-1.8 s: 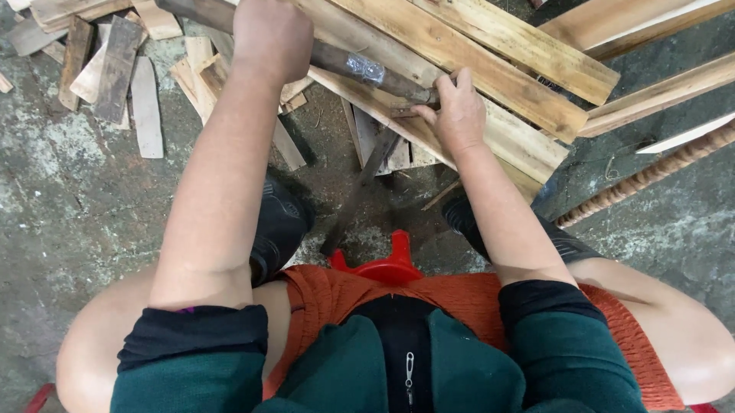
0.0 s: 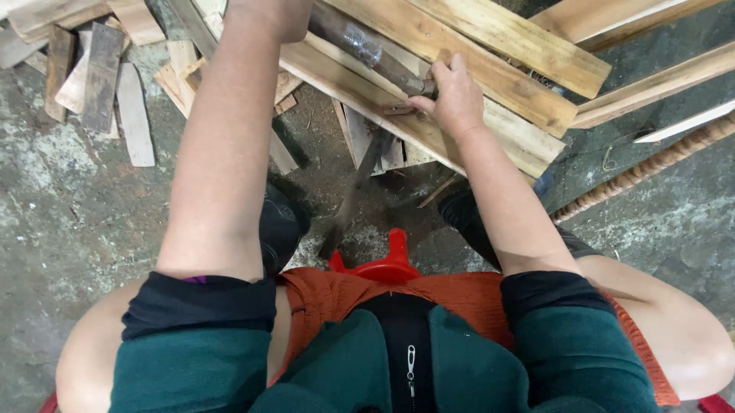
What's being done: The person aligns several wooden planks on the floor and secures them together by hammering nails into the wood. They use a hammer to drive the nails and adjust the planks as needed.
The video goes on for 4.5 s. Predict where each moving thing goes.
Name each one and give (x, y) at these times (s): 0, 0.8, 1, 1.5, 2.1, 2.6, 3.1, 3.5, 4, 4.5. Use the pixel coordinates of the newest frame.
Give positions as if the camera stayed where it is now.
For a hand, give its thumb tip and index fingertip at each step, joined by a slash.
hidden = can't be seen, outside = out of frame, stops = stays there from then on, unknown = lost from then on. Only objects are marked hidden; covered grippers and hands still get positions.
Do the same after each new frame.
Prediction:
claw hammer: (333, 29) (320, 107) (330, 119) (475, 116) (427, 150) (501, 133) (463, 129) (417, 148) (456, 156) (437, 152)
flat dark metal bar: (356, 189) (356, 189) (356, 189) (369, 176) (367, 161) (364, 168) stops
right hand: (404, 103)/(432, 84) (464, 124)/(463, 123) (443, 123)/(439, 126) (451, 126)/(466, 105) (413, 158)/(429, 137) (465, 139)/(481, 125) (441, 138)/(466, 126) (404, 157)/(426, 152) (427, 176)/(452, 172) (419, 160)/(440, 153)

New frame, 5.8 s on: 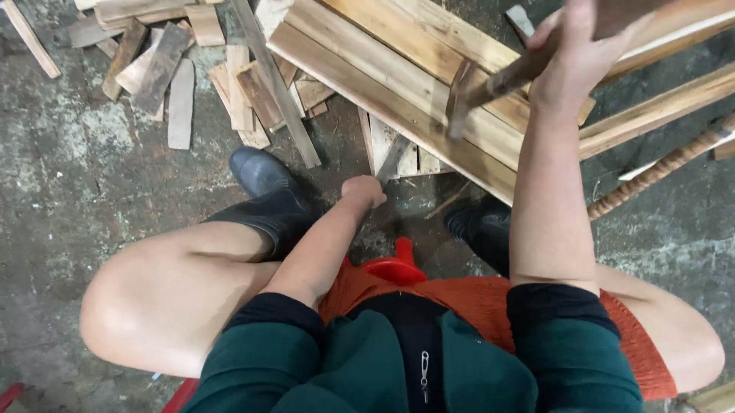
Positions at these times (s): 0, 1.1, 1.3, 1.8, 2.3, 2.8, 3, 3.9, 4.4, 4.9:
claw hammer: (528, 67) (365, 62) (351, 58) (350, 115) (396, 60) (360, 68) (381, 56) (377, 65) (375, 70) (551, 105)
left hand: (384, 194)/(372, 195) (390, 202)/(378, 194) (392, 203)/(379, 192) (392, 205)/(380, 194) (392, 206)/(377, 192) (392, 207)/(378, 194) (388, 213)/(380, 196) (377, 202)/(380, 200) (385, 204)/(377, 196) (380, 197)/(372, 194)
right hand: outside (337, 65)/(357, 44) (327, 61)/(346, 39) (312, 115)/(320, 85) (342, 28)/(372, 1) (332, 67)/(344, 44) (348, 42)/outside unknown

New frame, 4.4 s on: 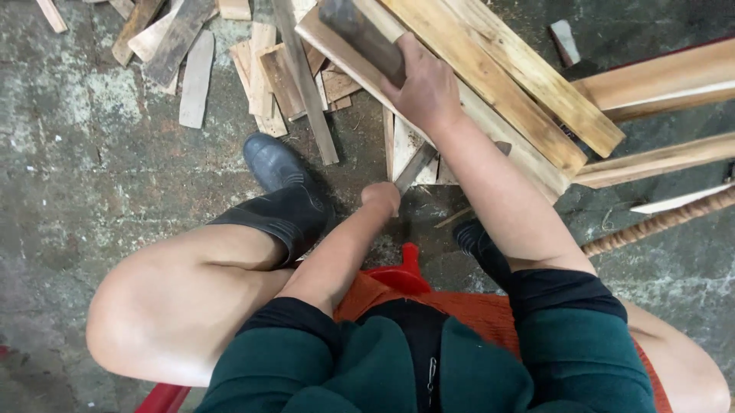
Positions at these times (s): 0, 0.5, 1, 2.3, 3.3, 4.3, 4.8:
claw hammer: (413, 83) (599, 155) (554, 212) (490, 217) (462, 199) (471, 187) (473, 179)
panel of wooden planks: (465, 78) (465, 85) (465, 85) (466, 94) (473, 98) (484, 105) (484, 105)
brownish wooden plank: (423, 115) (423, 115) (423, 115) (431, 131) (438, 132) (454, 145) (454, 145)
left hand: (395, 211)/(388, 201) (393, 205)/(385, 200) (419, 152)/(412, 148) (431, 147)/(408, 139) (415, 131)/(408, 138) (400, 196)/(387, 185) (395, 198)/(386, 185)
right hand: (385, 77)/(398, 58) (589, 125)/(624, 125) (570, 243)/(583, 214) (476, 222)/(481, 211) (453, 215)/(466, 209) (454, 206)/(469, 205) (458, 204)/(472, 203)

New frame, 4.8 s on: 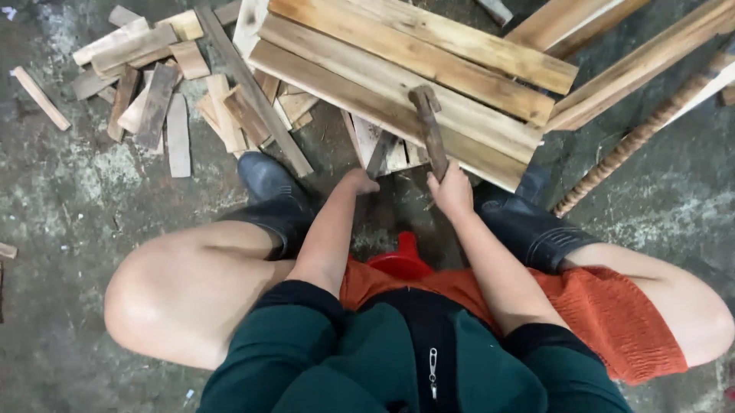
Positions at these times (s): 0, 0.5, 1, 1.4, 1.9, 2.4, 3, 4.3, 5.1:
claw hammer: (438, 155) (428, 164) (427, 154) (449, 134) (450, 140) (445, 145) (454, 160) (425, 169) (429, 165)
left hand: (377, 195)/(368, 187) (377, 196)/(369, 188) (376, 193)/(369, 187) (374, 194)/(367, 190) (371, 192)/(362, 185) (366, 196)/(357, 190) (352, 115)/(334, 118) (372, 137)/(360, 144) (384, 135)/(375, 149)
right hand: (430, 181)/(444, 178) (424, 187)/(439, 182) (424, 181)/(442, 167) (430, 164)/(453, 157) (436, 161)/(456, 151) (435, 166)/(450, 159) (444, 181)/(455, 179) (419, 193)/(434, 186) (422, 186)/(435, 178)

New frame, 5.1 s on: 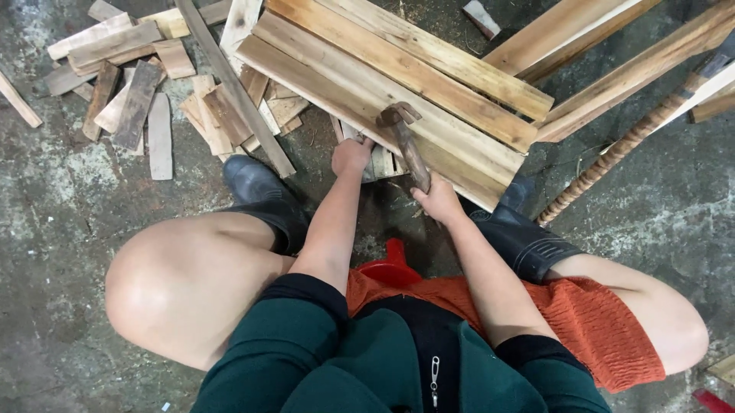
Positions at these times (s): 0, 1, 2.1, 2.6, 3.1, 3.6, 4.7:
claw hammer: (418, 170) (418, 173) (417, 169) (449, 142) (462, 129) (420, 154) (430, 168)
left hand: (373, 139)/(363, 152) (373, 137)/(358, 154) (366, 170)/(352, 175) (367, 168)/(354, 170) (363, 178)/(354, 174) (359, 182)/(354, 178) (349, 130)/(342, 122)
right hand: (411, 191)/(424, 183) (411, 195)/(418, 189) (412, 193)/(426, 183) (428, 172)/(442, 176) (437, 163)/(458, 154) (413, 185)/(432, 169) (421, 187)/(434, 182)

